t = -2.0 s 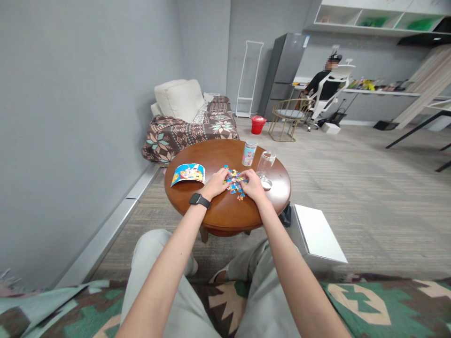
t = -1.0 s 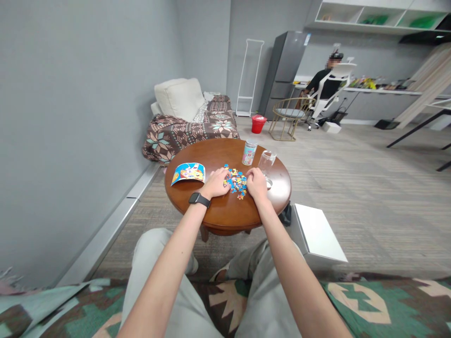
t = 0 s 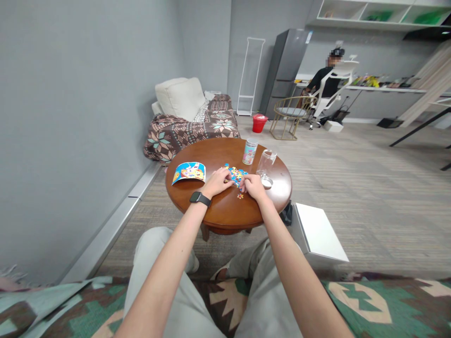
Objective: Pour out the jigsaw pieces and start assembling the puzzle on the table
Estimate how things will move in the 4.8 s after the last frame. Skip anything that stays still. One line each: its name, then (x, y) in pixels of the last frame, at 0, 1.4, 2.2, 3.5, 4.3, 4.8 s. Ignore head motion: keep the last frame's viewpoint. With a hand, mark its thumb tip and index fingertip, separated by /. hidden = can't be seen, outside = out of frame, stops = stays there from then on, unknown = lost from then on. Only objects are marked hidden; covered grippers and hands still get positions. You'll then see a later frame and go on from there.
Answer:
left hand: (234, 183)/(230, 181) (220, 173)/(219, 175) (216, 173)/(218, 178) (220, 178)/(225, 182) (233, 188)/(229, 186) (227, 186)/(230, 185)
right hand: (245, 184)/(241, 188) (249, 180)/(243, 175) (250, 178)/(245, 178) (245, 182)/(237, 186) (244, 183)/(237, 187) (237, 184)/(233, 182)

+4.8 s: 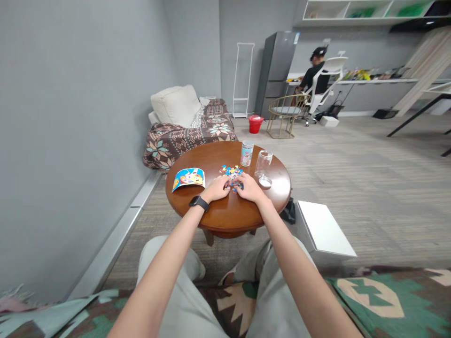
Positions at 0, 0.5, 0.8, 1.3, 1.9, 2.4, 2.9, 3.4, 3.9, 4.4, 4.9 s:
left hand: (227, 189)/(230, 188) (227, 185)/(226, 183) (226, 185)/(226, 184) (226, 185)/(227, 184) (222, 185)/(225, 185) (227, 186)/(228, 184) (228, 187)/(227, 186) (229, 183)/(224, 179) stops
right hand: (236, 186)/(233, 184) (237, 185)/(235, 184) (239, 185)/(236, 183) (239, 182)/(237, 183) (241, 180)/(234, 180) (236, 185)/(233, 184) (240, 183)/(240, 183) (241, 183)/(238, 181) (240, 182)/(237, 181) (240, 182)/(240, 184) (241, 181)/(239, 177)

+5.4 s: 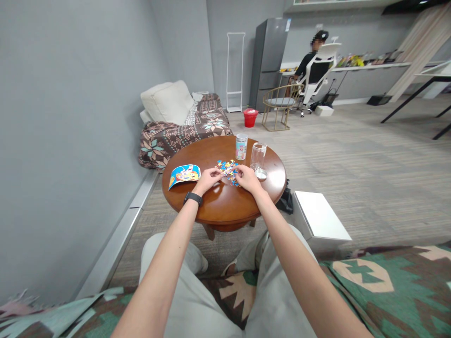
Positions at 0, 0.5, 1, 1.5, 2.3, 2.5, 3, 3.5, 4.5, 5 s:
right hand: (238, 175)/(231, 172) (236, 174)/(232, 174) (237, 175)/(233, 172) (238, 175)/(233, 172) (235, 178)/(226, 179) (235, 177)/(228, 177) (230, 181)/(230, 179) (231, 176)/(230, 176) (235, 175)/(232, 177) (235, 176)/(233, 178)

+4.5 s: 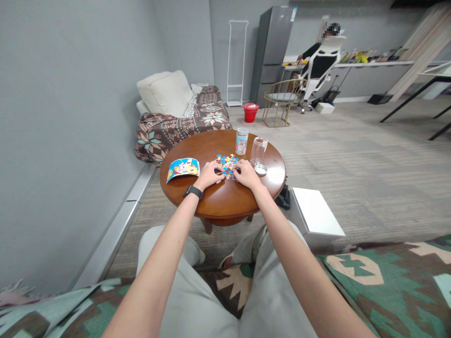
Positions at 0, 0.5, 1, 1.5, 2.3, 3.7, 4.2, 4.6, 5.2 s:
left hand: (224, 176)/(224, 174) (220, 176)/(224, 172) (221, 176)/(224, 168) (221, 174)/(221, 167) (220, 169)/(219, 165) (224, 170)/(222, 170) stops
right hand: (234, 170)/(232, 172) (235, 171)/(232, 173) (235, 171)/(232, 174) (235, 171)/(233, 174) (231, 173)/(230, 175) (230, 179)/(227, 177) (232, 177)/(230, 177) (228, 175)/(228, 174) (230, 172)/(229, 175)

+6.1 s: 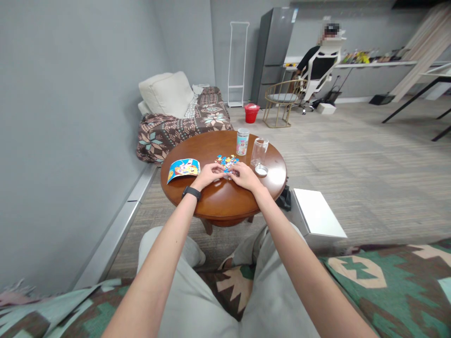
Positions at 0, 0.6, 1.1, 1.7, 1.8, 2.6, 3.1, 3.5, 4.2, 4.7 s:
left hand: (229, 176)/(225, 173) (225, 176)/(224, 172) (222, 175)/(223, 170) (216, 174)/(220, 167) (216, 173)/(219, 167) stops
right hand: (228, 174)/(228, 174) (241, 163)/(238, 166) (236, 165)/(233, 169) (238, 169)/(233, 168) (238, 170)/(233, 169) (236, 173)/(232, 172) (239, 171)/(233, 169) stops

